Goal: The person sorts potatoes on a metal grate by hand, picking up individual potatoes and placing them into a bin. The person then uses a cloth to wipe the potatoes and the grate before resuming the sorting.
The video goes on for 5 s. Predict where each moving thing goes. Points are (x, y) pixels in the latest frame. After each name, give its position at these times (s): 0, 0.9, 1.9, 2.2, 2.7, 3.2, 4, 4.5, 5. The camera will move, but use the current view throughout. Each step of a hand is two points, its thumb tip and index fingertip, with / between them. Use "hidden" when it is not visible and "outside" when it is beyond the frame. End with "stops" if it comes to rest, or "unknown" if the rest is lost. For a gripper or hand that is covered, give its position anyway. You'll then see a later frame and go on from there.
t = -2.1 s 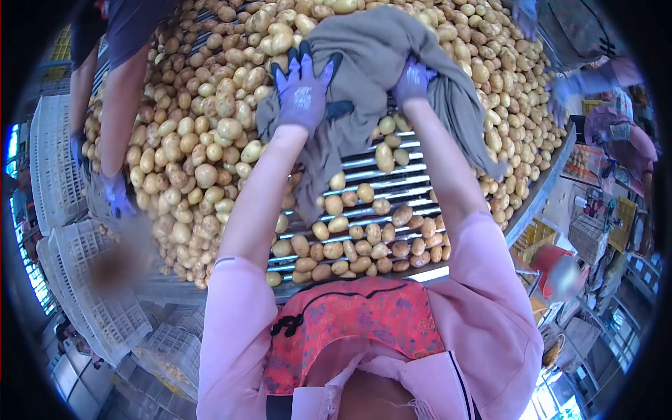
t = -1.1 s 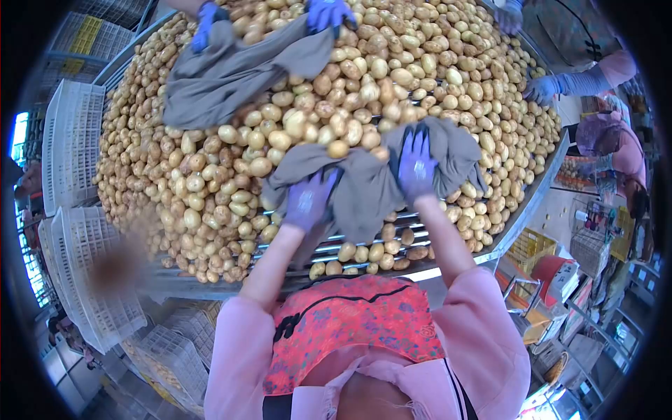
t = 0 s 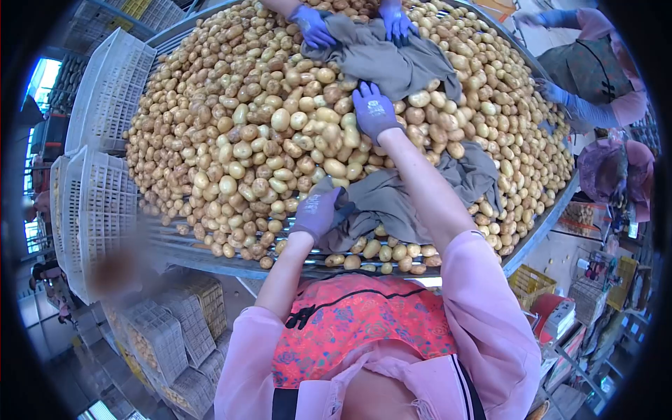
grey cloth: (386, 202) (379, 207) (379, 207) (379, 207) (379, 207) (379, 207) (429, 226) (371, 213) (417, 209)
handful of potatoes: hidden hidden (390, 146) (406, 154) (431, 167) hidden hidden hidden hidden
large pale potato: hidden hidden hidden hidden (329, 111) (358, 214) (393, 205) (391, 224) (393, 223)
left hand: (350, 203)/(337, 191) (315, 128)/(318, 120) (321, 107)/(324, 89) (316, 113)/(324, 99) (332, 126)/(337, 111) (351, 225)/(368, 204) (404, 218)/(399, 193) (400, 237)/(394, 207) (399, 235)/(397, 201)
right hand: (361, 105)/(356, 90) (380, 166)/(379, 157) (387, 126)/(378, 126) (347, 87)/(346, 81) (429, 167)/(430, 146) (443, 353)/(448, 352) (457, 228)/(464, 218) (396, 200)/(397, 189) (455, 200)/(451, 186)

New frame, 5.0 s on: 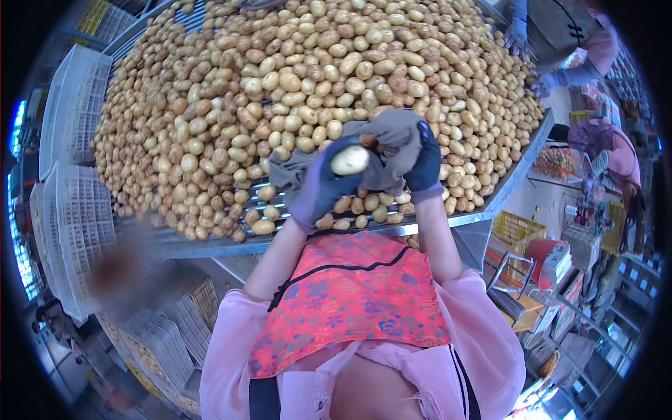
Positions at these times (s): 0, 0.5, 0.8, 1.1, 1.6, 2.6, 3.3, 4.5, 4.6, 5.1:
grey cloth: (380, 152) (350, 146) (268, 136) (264, 144) (252, 130) stops
small brown potato: hidden hidden hidden hidden hidden hidden hidden (450, 277) (448, 300) hidden
left hand: (358, 172)/(350, 138) (345, 177)/(335, 146) (208, 120)/(206, 104) (213, 106)/(208, 98) (425, 142)/(426, 134) (363, 125)/(360, 116) (403, 172)/(412, 165) (359, 201)/(371, 190) (371, 203)/(381, 194) (371, 161)/(374, 170)
right hand: (416, 133)/(410, 120) (361, 146)/(361, 126) (418, 140)/(441, 116) (462, 180)/(484, 183) (482, 150)/(499, 147) (435, 217)/(425, 204) (449, 302)/(448, 305) (446, 274)/(450, 264) (445, 291)/(446, 290) (420, 163)/(444, 155)

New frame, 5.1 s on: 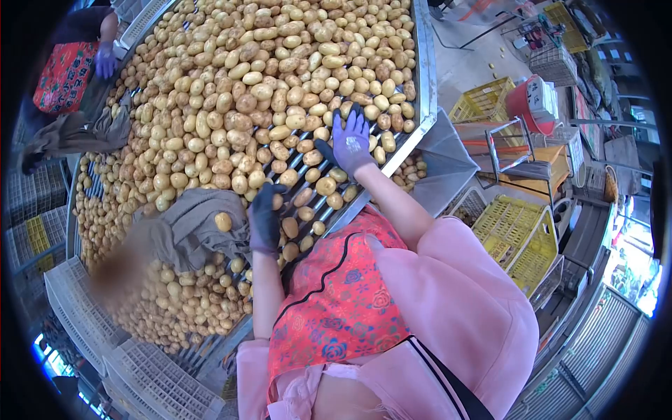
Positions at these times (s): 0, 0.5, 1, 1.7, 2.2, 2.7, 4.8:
left hand: (269, 187)/(281, 189) (327, 198)/(311, 170) (328, 207)/(322, 191) (235, 32)/(219, 20) (236, 68)/(233, 54) (278, 163)/(268, 143) (291, 193)/(279, 199)
right hand: (321, 141)/(337, 113) (409, 155)/(418, 142) (399, 129)/(408, 112) (248, 6)/outside (242, 59)/(244, 49) (292, 165)/(289, 139) (286, 135)/(274, 143)

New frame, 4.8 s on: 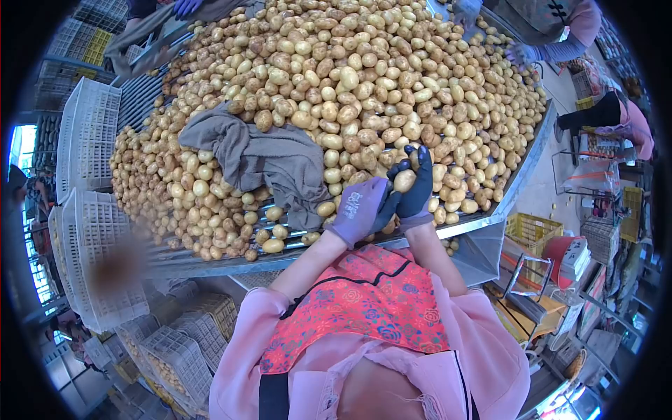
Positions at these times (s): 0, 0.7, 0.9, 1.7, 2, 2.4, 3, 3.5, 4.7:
oval tan potato: (404, 181) (393, 182) (431, 208) (456, 326) (474, 269) hidden hidden hidden hidden
left hand: (395, 196)/(382, 193) (378, 196)/(378, 191) (359, 189)/(364, 187) (340, 182)/(336, 201) (340, 188)/(338, 190) (280, 251)/(281, 248) (301, 217)/(303, 212) (445, 99)/(445, 78) (400, 197)/(406, 170)
right hand: (421, 152)/(406, 149) (403, 152)/(383, 152) (415, 203)/(427, 188) (466, 318)/(462, 314) (482, 257)/(485, 252) (446, 119)/(473, 113) (432, 41)/(450, 40) (463, 163)/(484, 158) (442, 110)/(455, 96)

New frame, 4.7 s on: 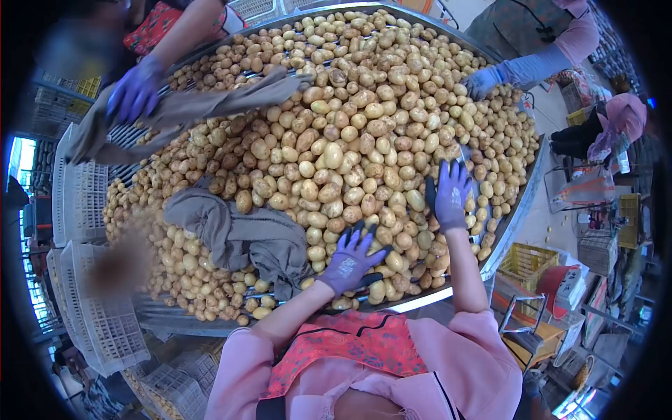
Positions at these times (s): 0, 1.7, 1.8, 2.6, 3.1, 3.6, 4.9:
pair of tan potatoes: hidden (406, 207) (399, 208) (339, 220) (447, 335) (434, 344) hidden
oblong yellow potato: hidden hidden hidden (314, 226) (359, 270) (417, 320) hidden
left hand: (380, 276)/(387, 248) (325, 127)/(328, 117) (323, 146)/(327, 135) (324, 240)/(315, 204) (364, 283)/(368, 258) (407, 329)/(438, 305) (339, 293)/(343, 267)
right hand: (426, 179)/(440, 162) (407, 186)/(392, 188) (350, 122)/(351, 124) (342, 236)/(339, 198) (449, 335)/(450, 321) (432, 338)/(437, 315) (463, 331)/(472, 328)

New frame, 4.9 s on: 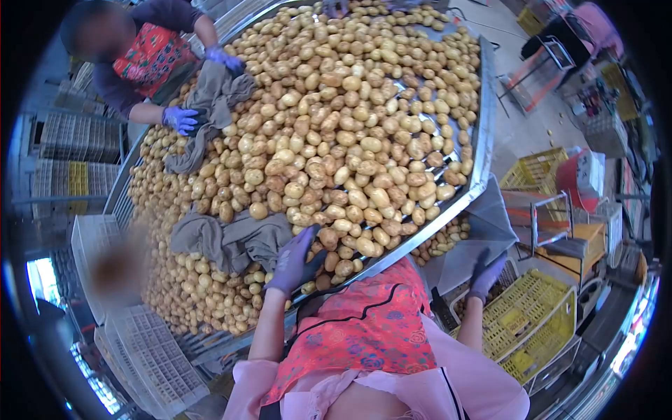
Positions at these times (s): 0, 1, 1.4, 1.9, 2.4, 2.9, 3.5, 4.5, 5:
round yellow potato: hidden hidden hidden hidden (305, 146) (382, 185) hidden hidden hidden
left hand: (323, 252)/(317, 227) (280, 178)/(265, 162) (318, 239)/(304, 221) (305, 253)/(293, 231) (300, 239)/(284, 217) (357, 238)/(367, 217) (337, 150)/(327, 139) (340, 260)/(341, 235) (371, 219)/(373, 186)
right hand: (487, 257)/(496, 250) (297, 156)/(291, 140) (325, 87)/(322, 77) (246, 146)/(250, 139) (307, 132)/(301, 137) (375, 187)/(382, 175) (423, 140)/(422, 126) (481, 282)/(486, 272) (387, 197)/(403, 177)

